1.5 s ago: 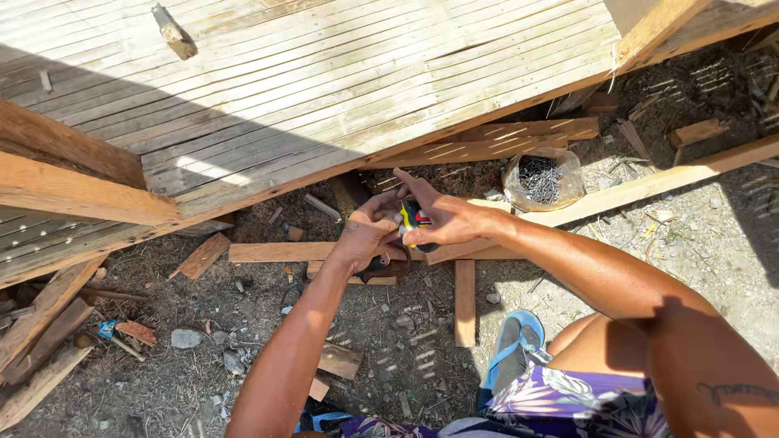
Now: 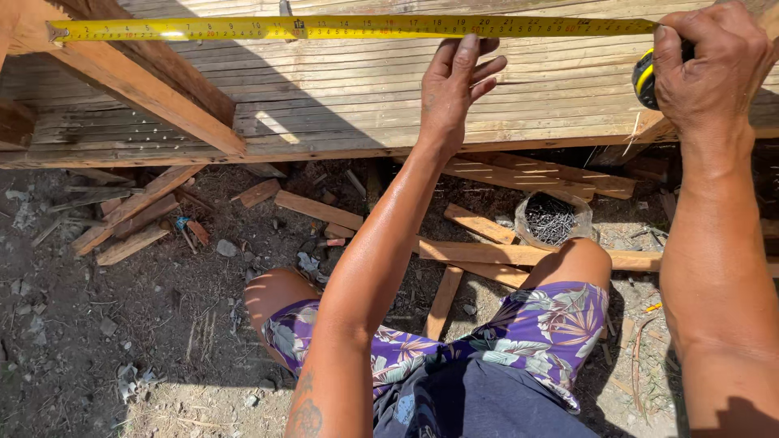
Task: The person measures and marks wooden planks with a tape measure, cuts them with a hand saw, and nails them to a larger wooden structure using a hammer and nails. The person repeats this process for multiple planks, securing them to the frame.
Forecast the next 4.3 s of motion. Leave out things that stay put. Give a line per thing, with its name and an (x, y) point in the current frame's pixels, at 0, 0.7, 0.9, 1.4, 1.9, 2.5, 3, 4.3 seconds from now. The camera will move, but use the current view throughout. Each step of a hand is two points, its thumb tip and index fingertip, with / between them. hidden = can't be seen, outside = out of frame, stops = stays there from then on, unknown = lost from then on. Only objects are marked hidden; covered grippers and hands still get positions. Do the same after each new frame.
yellow and black tape measure: (657, 77) outside outside outside (709, 188) (635, 236) (542, 215) (613, 89)
left hand: (466, 48)/(479, 43) (554, 25)/(574, 30) (557, 19)/(584, 22) (492, 82)/(493, 62) (414, 119)/(418, 113) (382, 142)/(378, 133) (411, 130)/(407, 116) (446, 37)/(460, 48)
right hand: (656, 41)/(651, 38) outside outside (772, 94)/(767, 107) (756, 164)/(758, 156) (632, 196)/(635, 197) (530, 180)/(533, 177) (624, 47)/(624, 43)

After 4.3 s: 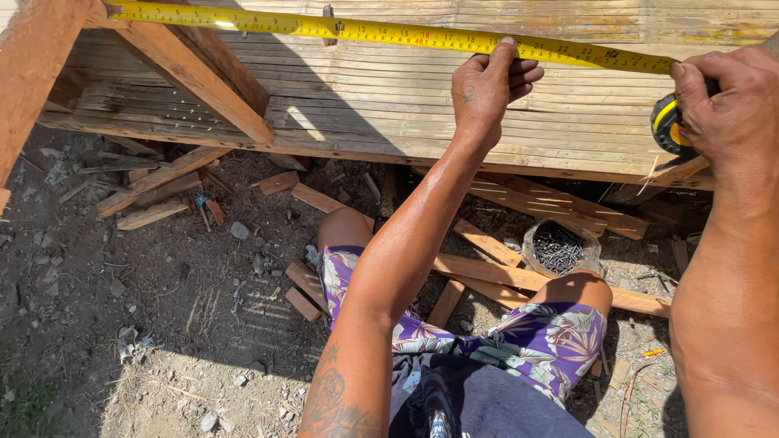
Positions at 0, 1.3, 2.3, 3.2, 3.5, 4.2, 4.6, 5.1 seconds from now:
yellow and black tape measure: (673, 123) outside (688, 231) (654, 212) (633, 235) (417, 288) (356, 286) (356, 286)
claw hammer with pink and black handle: (364, 242) (364, 242) (364, 242) (364, 242) (364, 242) (364, 242) (310, 243) (312, 225)
left hand: (508, 44)/(518, 58) (581, 36)/(592, 46) (507, 165)/(512, 169) (469, 160)/(474, 163) (497, 180)/(503, 188) (364, 269)/(371, 269) (291, 236)/(295, 234) (271, 175)/(276, 170)
right hand: (689, 81)/(690, 77) outside (713, 215)/(722, 221) (687, 182)/(693, 192) (623, 198)/(631, 195) (406, 268)/(407, 263) (331, 268)/(329, 255) (335, 231)/(343, 224)

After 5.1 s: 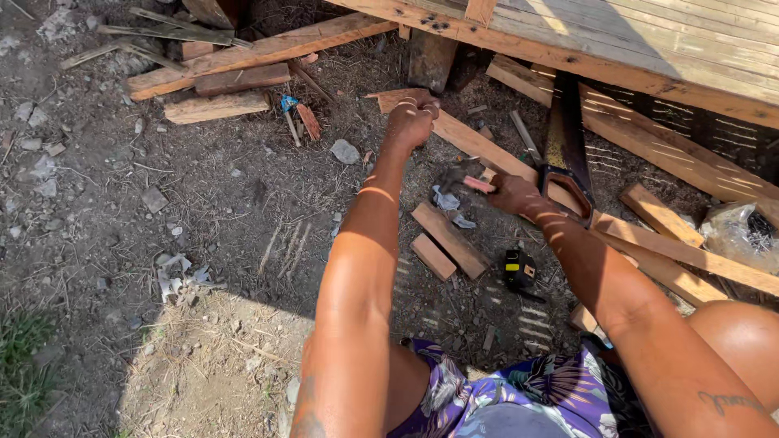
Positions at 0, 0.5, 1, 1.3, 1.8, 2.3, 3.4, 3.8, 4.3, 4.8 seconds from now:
claw hammer with pink and black handle: (482, 186) (548, 76) (708, 54) outside outside (598, 122) (532, 89) (579, 25) (528, 92) (503, 91)
plastic bag of nails: (747, 237) (747, 237) (747, 237) (747, 237) outside (545, 155) (452, 154) stops
single metal nail: hidden hidden hidden hidden hidden hidden hidden (435, 32) (450, 28) (452, 26)
left hand: (429, 107)/(431, 102) (461, 83)/(461, 78) (618, 149)/(622, 141) (703, 224)/(737, 213) (774, 240)/(774, 243) (546, 190)/(553, 184) (450, 167)/(448, 160) (435, 40)/(434, 33) (449, 30)/(449, 25) (440, 23)/(446, 19)
right hand: (495, 198)/(499, 190) (541, 79)/(546, 71) (660, 12)/(667, 37) outside outside (592, 137)/(582, 124) (519, 109)/(514, 109) (570, 64)/(560, 51) (526, 117)/(530, 96) (503, 99)/(512, 91)

